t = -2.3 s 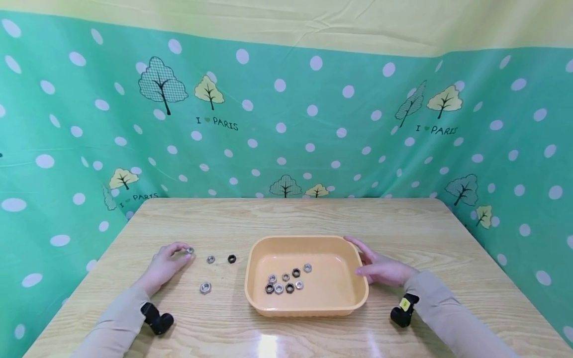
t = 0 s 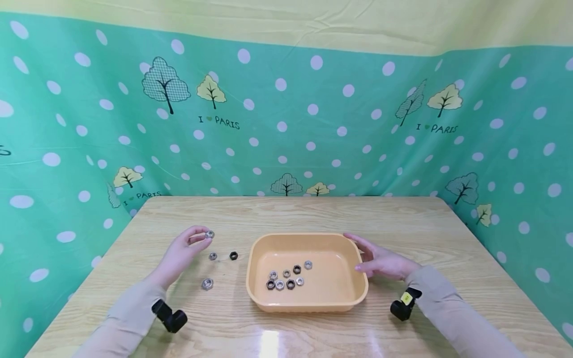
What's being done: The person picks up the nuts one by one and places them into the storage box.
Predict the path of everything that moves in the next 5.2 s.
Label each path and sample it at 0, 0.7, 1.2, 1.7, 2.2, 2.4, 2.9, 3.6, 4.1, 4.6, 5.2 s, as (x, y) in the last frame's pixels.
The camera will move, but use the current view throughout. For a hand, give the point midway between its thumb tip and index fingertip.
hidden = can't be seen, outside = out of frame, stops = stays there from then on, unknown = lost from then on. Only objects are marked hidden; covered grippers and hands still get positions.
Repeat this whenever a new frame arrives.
silver hex nut: (209, 235) (231, 222) (258, 216) (275, 212) (289, 209) (293, 209) (303, 218) (320, 231) (326, 243) (329, 255) (332, 262)
left hand: (205, 236) (227, 224) (254, 219) (271, 215) (285, 213) (290, 212) (301, 221) (318, 234) (324, 248) (328, 259) (332, 267)

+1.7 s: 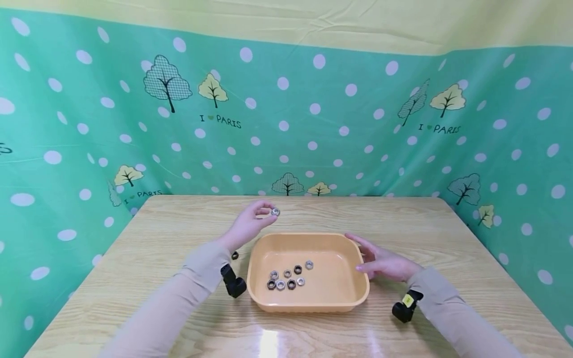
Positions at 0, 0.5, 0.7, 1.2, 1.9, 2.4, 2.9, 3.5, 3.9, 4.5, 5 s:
silver hex nut: (276, 212) (290, 209) (294, 209) (304, 218) (321, 231) (327, 243) (331, 255) (334, 262) (334, 265) (331, 267) (330, 269)
left hand: (273, 215) (287, 212) (291, 212) (302, 221) (319, 234) (326, 248) (329, 259) (333, 267) (332, 271) (330, 272) (328, 275)

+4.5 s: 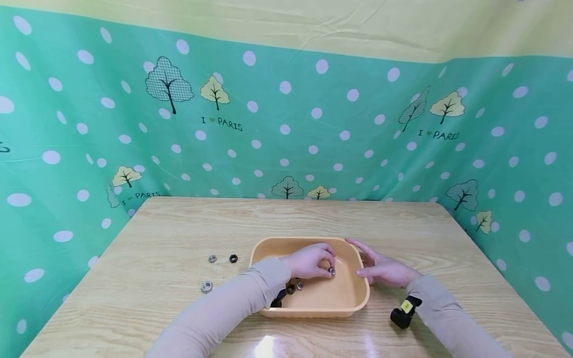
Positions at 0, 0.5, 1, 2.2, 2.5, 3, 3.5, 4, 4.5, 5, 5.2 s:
left hand: (330, 277) (328, 279) (329, 277) (331, 274) (334, 268) (329, 250) (315, 242) (296, 241) (274, 243) (246, 243) (235, 245)

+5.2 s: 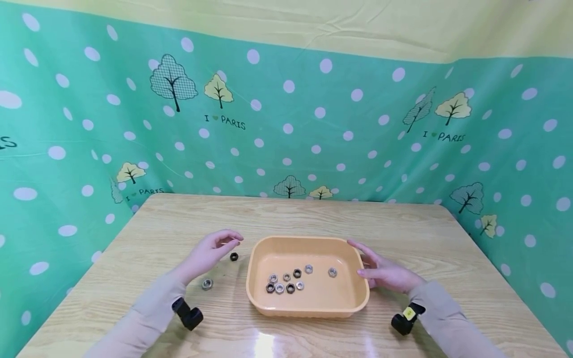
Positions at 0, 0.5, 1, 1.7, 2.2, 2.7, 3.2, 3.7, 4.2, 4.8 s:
silver hex nut: (207, 283) (207, 283) (207, 283) (207, 283) (207, 283) (207, 283) (207, 283) (207, 282) (207, 278) (206, 271)
left hand: (235, 243) (214, 250) (205, 268) (208, 282) (207, 287) (206, 288) (206, 287) (206, 287) (205, 281) (203, 275)

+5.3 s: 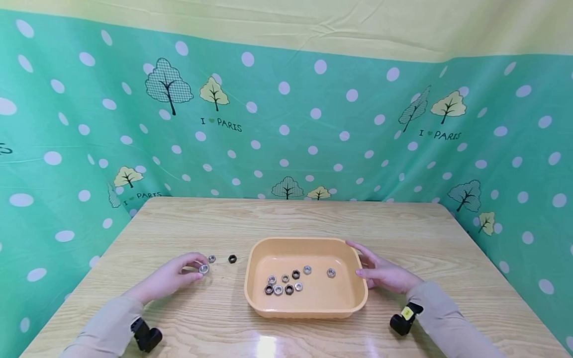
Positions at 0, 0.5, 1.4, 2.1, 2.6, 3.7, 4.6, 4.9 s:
silver hex nut: (204, 268) (207, 268) (221, 262) (231, 254) (244, 248) (269, 237) (294, 232) (302, 230)
left hand: (202, 272) (205, 270) (218, 263) (228, 258) (242, 251) (267, 242) (294, 233) (302, 233)

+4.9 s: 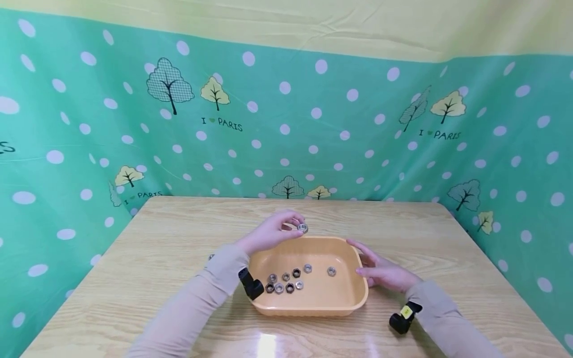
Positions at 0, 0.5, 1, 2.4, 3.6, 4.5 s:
silver hex nut: (303, 229) (310, 232) (320, 235) (333, 263) (326, 281) (324, 282)
left hand: (302, 232) (309, 234) (319, 238) (332, 268) (325, 286) (321, 288)

